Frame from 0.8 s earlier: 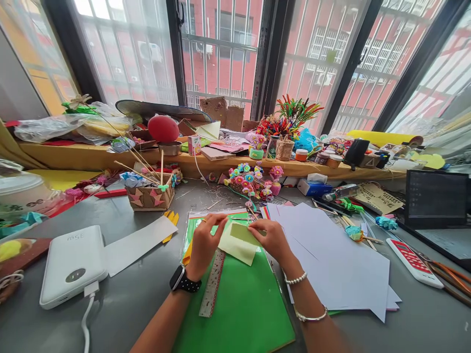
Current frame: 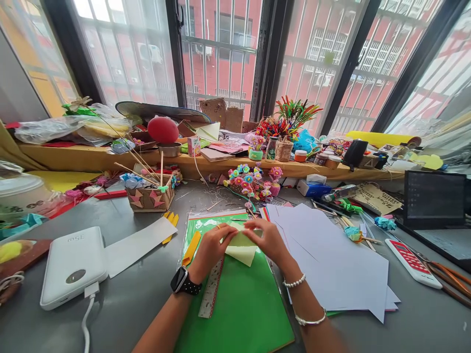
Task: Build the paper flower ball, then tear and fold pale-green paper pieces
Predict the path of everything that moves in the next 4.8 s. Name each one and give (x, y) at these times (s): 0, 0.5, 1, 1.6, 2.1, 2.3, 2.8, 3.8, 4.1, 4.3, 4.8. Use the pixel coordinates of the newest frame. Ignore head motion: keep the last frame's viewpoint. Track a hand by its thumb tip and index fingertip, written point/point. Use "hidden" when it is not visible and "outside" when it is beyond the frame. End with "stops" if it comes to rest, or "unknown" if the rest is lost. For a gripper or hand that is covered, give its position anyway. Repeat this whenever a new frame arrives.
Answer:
left hand: (234, 232)/(238, 233) (228, 226)/(232, 223) (231, 230)/(236, 230) (234, 232)/(238, 231) (231, 230)/(234, 231) (231, 230)/(234, 231) (233, 231)/(235, 233) stops
right hand: (248, 228)/(245, 225) (246, 229)/(242, 231) (259, 220)/(254, 220) (243, 233)/(240, 234) (255, 224)/(251, 226) (255, 225)/(250, 226) (253, 226)/(249, 228) (253, 226)/(249, 229) (253, 226)/(249, 228) (252, 226)/(249, 228) (247, 228)/(244, 230)

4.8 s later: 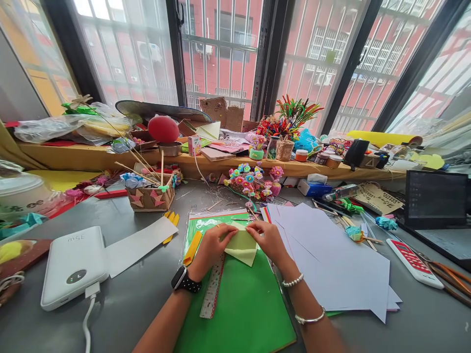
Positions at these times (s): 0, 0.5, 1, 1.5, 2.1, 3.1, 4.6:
left hand: (235, 232)/(239, 233) (231, 228)/(234, 229) (231, 227)/(232, 229) (228, 226)/(231, 226) (230, 226)/(233, 227) (229, 227)/(233, 228) (231, 230)/(236, 231)
right hand: (248, 228)/(245, 230) (247, 230)/(243, 233) (252, 224)/(248, 225) (248, 229)/(244, 232) (250, 225)/(248, 223) (258, 219)/(255, 219) (246, 229)/(243, 232)

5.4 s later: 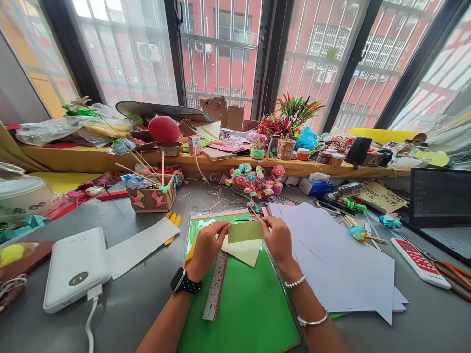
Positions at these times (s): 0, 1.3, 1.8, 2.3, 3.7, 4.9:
left hand: (228, 227)/(232, 226) (230, 227)/(232, 228) (230, 228)/(234, 229) (227, 221)/(228, 223) (236, 228)/(238, 217) (241, 232)/(240, 232)
right hand: (263, 221)/(258, 222) (256, 225)/(252, 227) (248, 229)/(244, 232) (258, 220)/(254, 223) (235, 238)/(235, 223) (249, 227)/(244, 221)

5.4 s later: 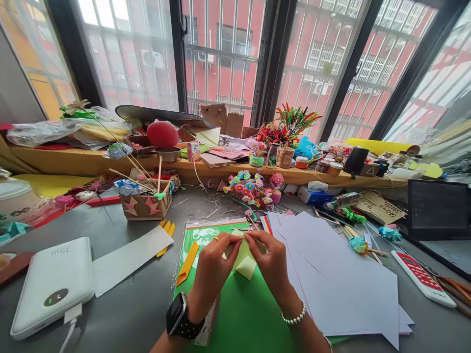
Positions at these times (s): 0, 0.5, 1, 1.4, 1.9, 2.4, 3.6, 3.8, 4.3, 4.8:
pale-green paper piece: (242, 250) (242, 255) (242, 254) (242, 251) (243, 252) (243, 252) (241, 269) (243, 259) stops
left hand: (240, 243)/(243, 244) (243, 245)/(244, 251) (241, 244)/(242, 246) (241, 244)/(244, 246) (242, 245)/(244, 245) (242, 245)/(244, 244) (238, 240)/(237, 241) (240, 242)/(234, 231) (238, 239)/(228, 233) (237, 238)/(227, 233)

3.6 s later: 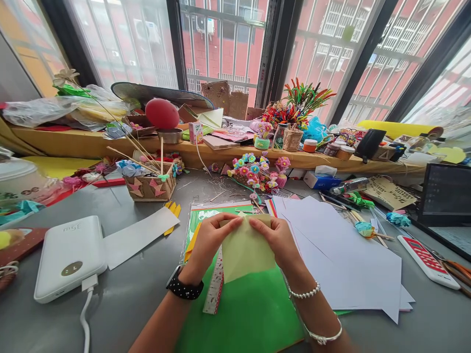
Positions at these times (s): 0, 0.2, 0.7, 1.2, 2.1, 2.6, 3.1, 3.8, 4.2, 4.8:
pale-green paper piece: (247, 248) (248, 239) (247, 239) (247, 241) (245, 234) (246, 226) (248, 221) (247, 220) (246, 217) (244, 213)
left hand: (243, 220)/(242, 222) (245, 222)/(239, 212) (244, 220)/(233, 214) (242, 219)/(231, 214) (243, 219)/(234, 213) (244, 219)/(235, 210) stops

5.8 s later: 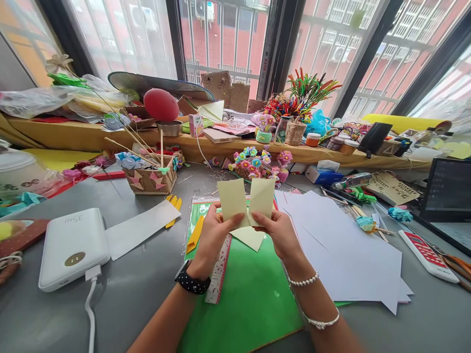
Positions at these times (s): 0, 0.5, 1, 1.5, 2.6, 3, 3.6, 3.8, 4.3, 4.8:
pale-green paper piece: (247, 203) (249, 201) (248, 200) (247, 200) (227, 205) (217, 197) (223, 204) stops
pale-green paper piece: (249, 237) (249, 237) (249, 237) (249, 237) (249, 237) (242, 223) (256, 205) (252, 212) (238, 209) (250, 233)
left hand: (245, 213)/(232, 203) (246, 217)/(232, 203) (247, 216)/(232, 203) (248, 218)/(233, 204) (222, 210)/(221, 209) (213, 206)/(214, 217) (237, 213)/(236, 210) (239, 216)/(239, 220) (237, 207)/(243, 209) (251, 224)/(249, 230)
right hand: (254, 213)/(251, 211) (252, 217)/(252, 216) (252, 216)/(253, 217) (252, 218)/(252, 217) (243, 234)/(251, 219) (248, 239)/(241, 226) (261, 207)/(257, 203) (260, 210)/(255, 204) (262, 218)/(247, 207) (251, 216)/(249, 208)

